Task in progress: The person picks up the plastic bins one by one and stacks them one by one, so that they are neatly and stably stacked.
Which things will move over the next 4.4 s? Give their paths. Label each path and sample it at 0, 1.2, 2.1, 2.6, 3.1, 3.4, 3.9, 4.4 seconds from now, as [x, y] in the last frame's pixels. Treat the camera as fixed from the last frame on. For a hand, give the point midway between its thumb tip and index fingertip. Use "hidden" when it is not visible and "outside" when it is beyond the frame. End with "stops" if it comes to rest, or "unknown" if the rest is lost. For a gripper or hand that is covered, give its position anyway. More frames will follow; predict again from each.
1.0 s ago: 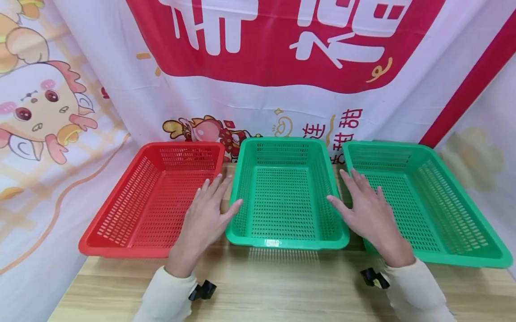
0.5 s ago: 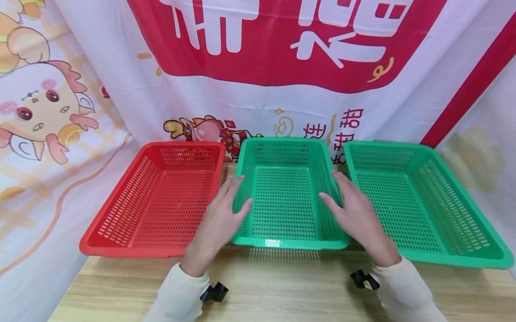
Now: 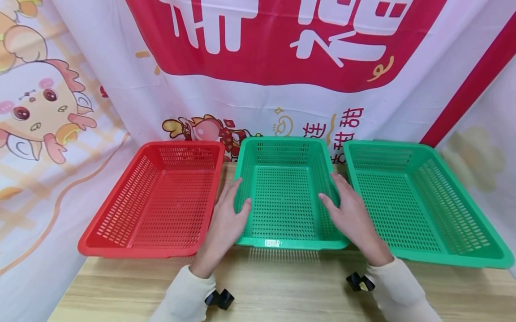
green perforated plastic bin: [285, 194] [285, 194] [284, 193] [285, 190] [289, 183] [295, 178] [317, 171] [343, 169]
left hand: [242, 187] [235, 193] [233, 194] [232, 192] [231, 186] [236, 182] [255, 174] [283, 169]
right hand: [322, 183] [322, 189] [327, 191] [328, 188] [335, 178] [343, 173] [369, 164] [400, 163]

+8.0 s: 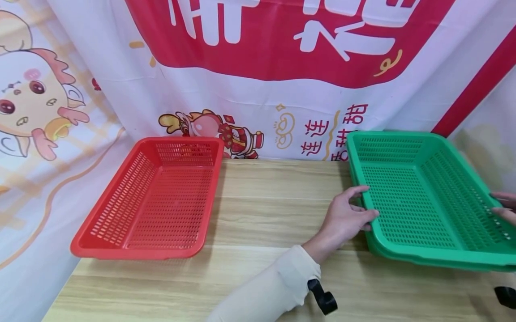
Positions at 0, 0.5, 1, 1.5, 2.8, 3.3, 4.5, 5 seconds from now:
green perforated plastic bin: [419, 196] [420, 199] [421, 200] [419, 201] [411, 201] [387, 198] [325, 193] [313, 191]
green perforated plastic bin: [427, 263] [427, 263] [427, 263] [430, 266] [423, 266] [401, 263] [333, 255] [320, 252]
left hand: [370, 198] [370, 199] [370, 200] [369, 202] [359, 202] [334, 201] [265, 198] [253, 197]

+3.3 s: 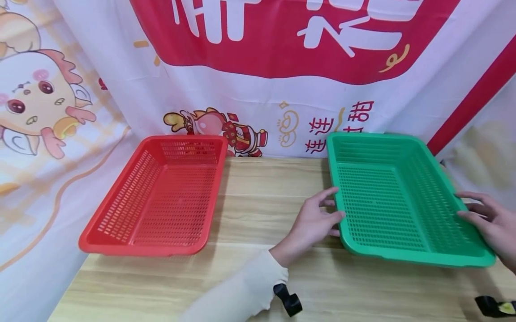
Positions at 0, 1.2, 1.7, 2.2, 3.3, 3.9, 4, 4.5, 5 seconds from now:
green perforated plastic bin: [393, 197] [329, 192] [316, 189] stops
green perforated plastic bin: [405, 262] [335, 254] [322, 251] [321, 249] hidden hidden hidden hidden hidden
left hand: [338, 199] [269, 196] [257, 195] [255, 193] [249, 199] [225, 199] [219, 199] [182, 185] [142, 183]
right hand: [448, 200] [377, 194] [363, 190] [362, 189] [359, 189] [311, 188] [303, 187] [262, 182] [231, 181]

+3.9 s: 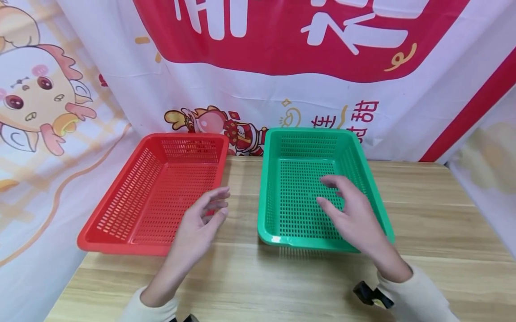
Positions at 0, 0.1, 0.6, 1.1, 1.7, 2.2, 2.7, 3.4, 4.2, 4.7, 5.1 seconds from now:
left hand: [225, 199] [219, 199] [183, 184] [142, 182] [119, 181] [112, 181] [112, 183] [108, 188] stops
right hand: [314, 188] [306, 188] [263, 182] [232, 181] [208, 182] stops

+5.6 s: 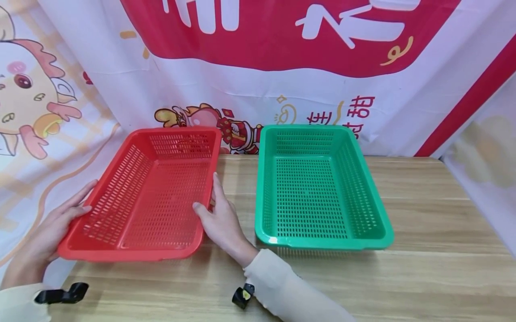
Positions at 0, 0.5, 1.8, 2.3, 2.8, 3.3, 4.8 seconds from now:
red perforated plastic bin: [152, 194] [153, 190] [169, 173] [197, 169] [237, 168] [281, 170] [317, 174]
left hand: [89, 191] [89, 187] [90, 164] [114, 159] [153, 156] [204, 158] [254, 169]
right hand: [199, 185] [201, 179] [233, 154] [262, 150] [305, 148] [349, 155] [373, 168]

